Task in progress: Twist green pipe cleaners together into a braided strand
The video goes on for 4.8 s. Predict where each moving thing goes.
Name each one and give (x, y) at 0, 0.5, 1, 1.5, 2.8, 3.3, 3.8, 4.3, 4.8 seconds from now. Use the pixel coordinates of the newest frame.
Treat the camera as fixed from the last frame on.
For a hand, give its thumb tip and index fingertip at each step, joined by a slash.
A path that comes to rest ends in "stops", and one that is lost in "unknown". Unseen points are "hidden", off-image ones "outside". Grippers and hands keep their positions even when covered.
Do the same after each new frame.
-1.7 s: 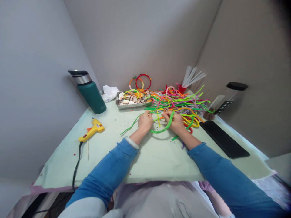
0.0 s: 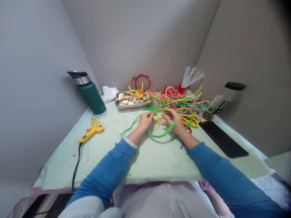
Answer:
green pipe cleaner braid: (163, 135) (162, 141) (163, 143) (162, 141) (163, 146) (163, 145) (163, 142) (163, 141) (163, 138)
left hand: (154, 114)/(155, 118) (158, 114)/(157, 123) (158, 116)/(156, 123) (160, 117)/(157, 124) (160, 116)/(159, 117) (161, 116)/(158, 117) (159, 115)/(158, 117) stops
right hand: (163, 115)/(163, 111) (160, 117)/(160, 116) (161, 118)/(158, 116) (161, 117)/(159, 117) (161, 114)/(165, 121) (161, 114)/(164, 123) (161, 115)/(163, 123) (159, 119)/(160, 122) (159, 119)/(160, 122)

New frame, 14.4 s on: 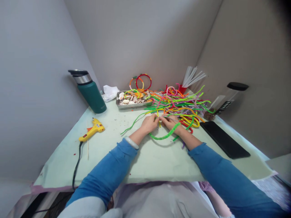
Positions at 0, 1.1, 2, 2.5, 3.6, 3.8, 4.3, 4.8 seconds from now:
right hand: (161, 118)/(164, 124) (162, 116)/(163, 123) (162, 116)/(164, 124) (163, 116)/(163, 122) (162, 115)/(161, 115) (163, 115)/(161, 115) (163, 115)/(160, 114) (163, 114)/(164, 123)

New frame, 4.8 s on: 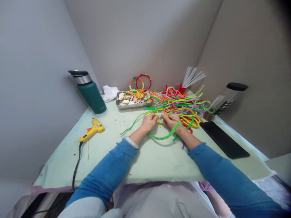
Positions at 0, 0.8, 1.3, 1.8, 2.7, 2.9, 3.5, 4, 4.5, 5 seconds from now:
left hand: (157, 116)/(158, 121) (157, 115)/(157, 121) (156, 114)/(155, 120) (156, 115)/(157, 119) (157, 115)/(160, 118) (157, 116)/(160, 118) (158, 118)/(160, 115) (157, 118)/(160, 116) (158, 116)/(157, 121) (160, 117)/(159, 123)
right hand: (162, 115)/(164, 123) (164, 114)/(165, 123) (160, 119)/(157, 118) (161, 117)/(159, 119) (162, 116)/(165, 123) (163, 116)/(164, 123) (163, 115)/(165, 123) (162, 116)/(161, 120) stops

